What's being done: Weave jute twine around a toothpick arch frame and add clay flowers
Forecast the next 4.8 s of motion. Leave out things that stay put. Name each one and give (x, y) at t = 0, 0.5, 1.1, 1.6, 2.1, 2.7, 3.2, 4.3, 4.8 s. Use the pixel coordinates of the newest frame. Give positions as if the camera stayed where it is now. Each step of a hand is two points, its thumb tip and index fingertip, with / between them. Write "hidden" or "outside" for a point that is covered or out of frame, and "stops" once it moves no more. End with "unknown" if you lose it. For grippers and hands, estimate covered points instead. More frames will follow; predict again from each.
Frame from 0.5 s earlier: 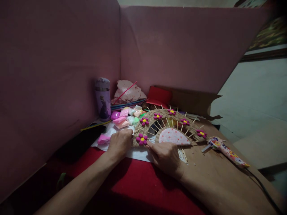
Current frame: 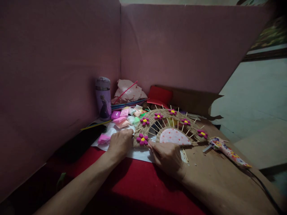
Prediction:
right hand: (150, 147)/(148, 144) (150, 145)/(149, 144) (149, 143)/(148, 144) (152, 141)/(150, 141) (149, 145)/(147, 144) (150, 144)/(149, 145) (150, 144)/(148, 143) stops

